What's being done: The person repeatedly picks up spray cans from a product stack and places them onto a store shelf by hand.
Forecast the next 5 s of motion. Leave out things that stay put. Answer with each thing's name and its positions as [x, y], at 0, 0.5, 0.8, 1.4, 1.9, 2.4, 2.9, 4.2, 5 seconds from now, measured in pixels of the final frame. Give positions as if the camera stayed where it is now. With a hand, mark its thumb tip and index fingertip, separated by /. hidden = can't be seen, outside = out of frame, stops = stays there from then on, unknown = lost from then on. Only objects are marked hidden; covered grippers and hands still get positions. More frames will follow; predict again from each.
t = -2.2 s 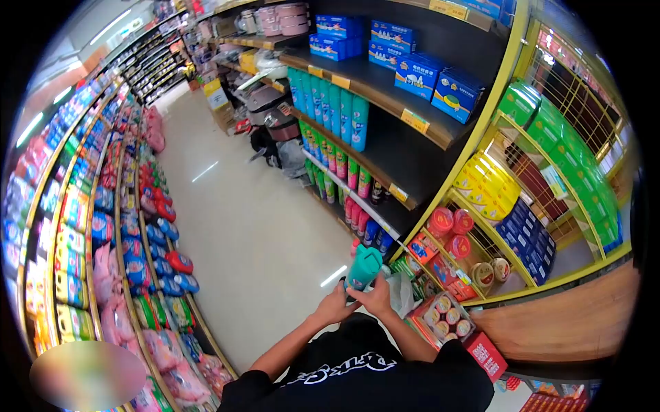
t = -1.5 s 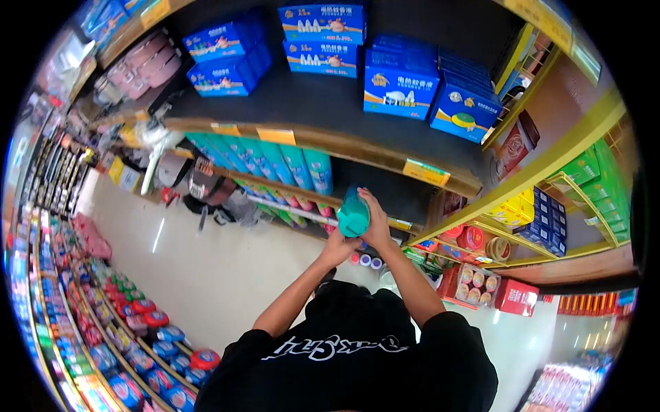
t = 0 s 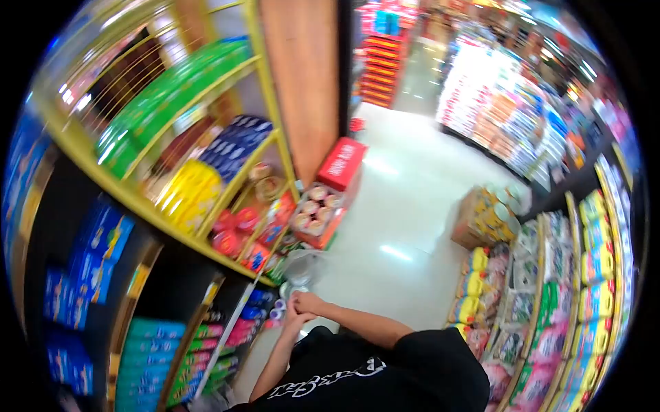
teal and blue spray can: hidden [384, 23] [384, 23] [384, 23] [384, 23] [384, 23] [384, 23] [382, 22] [432, 45]
left hand: [312, 316]/[295, 292] [409, 250]/[400, 234] [427, 192]/[417, 185] [456, 138]/[450, 133] [441, 99]/[435, 99] [427, 73]/[426, 78] [408, 50]/[406, 54] [384, 29]/[381, 27] [423, 52]/[427, 53]
right hand: [289, 307]/[291, 299] [396, 241]/[393, 240] [414, 185]/[419, 184] [441, 131]/[450, 133] [428, 95]/[438, 94] [420, 71]/[425, 71] [404, 52]/[407, 52] [383, 23]/[388, 23] [425, 43]/[432, 46]

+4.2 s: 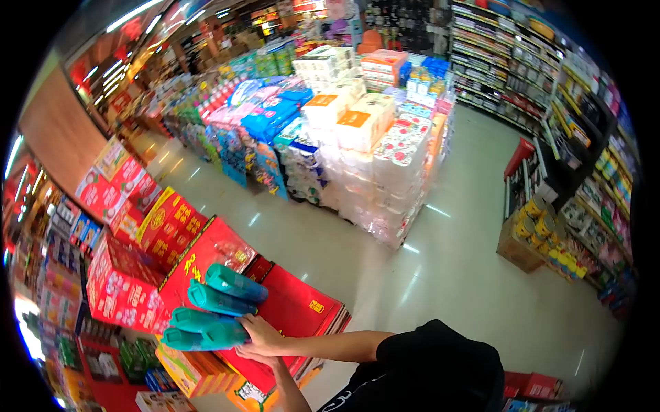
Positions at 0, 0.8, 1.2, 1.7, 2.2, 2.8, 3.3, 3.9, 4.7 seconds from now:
teal and blue spray can: [225, 336] [496, 250] [564, 244] [607, 246] [626, 277] hidden hidden hidden hidden
left hand: [254, 336]/[237, 338] [494, 287]/[487, 273] [550, 274]/[549, 260] [593, 261]/[594, 259] [612, 287]/[612, 285] unknown
right hand: [241, 343]/[237, 319] [493, 274]/[500, 255] [556, 256]/[562, 245] [599, 247]/[600, 249] [622, 275]/[622, 279] unknown

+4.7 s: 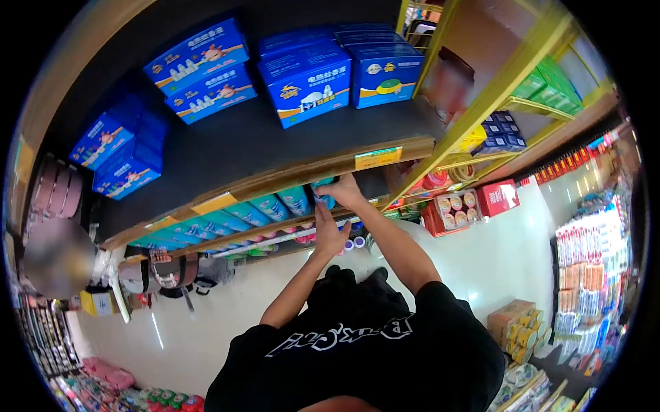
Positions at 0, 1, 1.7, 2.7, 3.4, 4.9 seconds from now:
left hand: [348, 222]/[319, 202] [408, 246]/[404, 233] [506, 288]/[507, 285] [570, 219]/[570, 220] [584, 190]/[583, 191] [597, 150]/[598, 142]
right hand: [318, 191]/[321, 169] [407, 253]/[406, 247] [518, 265]/[513, 264] [582, 205]/[576, 208] [588, 178]/[586, 182] [600, 144]/[602, 143]

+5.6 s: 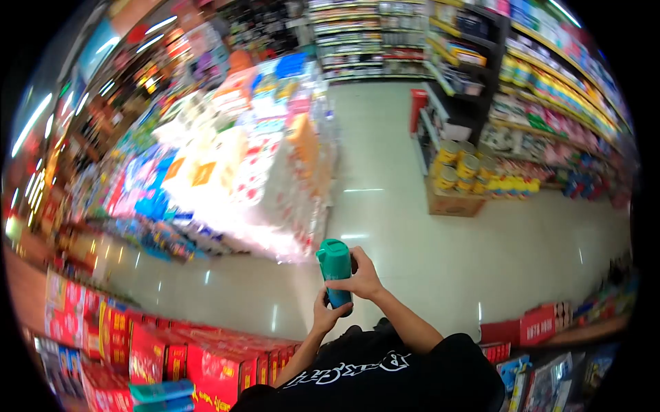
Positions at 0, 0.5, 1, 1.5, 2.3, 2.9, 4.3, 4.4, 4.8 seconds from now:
teal and blue spray can: [336, 273] [476, 227] [546, 207] [575, 216] [604, 206] [626, 255] hidden hidden hidden
left hand: [351, 304]/[336, 287] [466, 243]/[464, 244] [536, 213]/[531, 214] [566, 211]/[561, 208] [597, 196]/[595, 199] [622, 240]/[626, 243] [622, 288]/[623, 297] [621, 289]/[622, 298] [615, 270]/[614, 274]
right hand: [329, 285]/[340, 258] [486, 223]/[483, 217] [551, 194]/[551, 203] [580, 206]/[577, 212] [606, 194]/[607, 203] [629, 249]/[626, 256] unknown

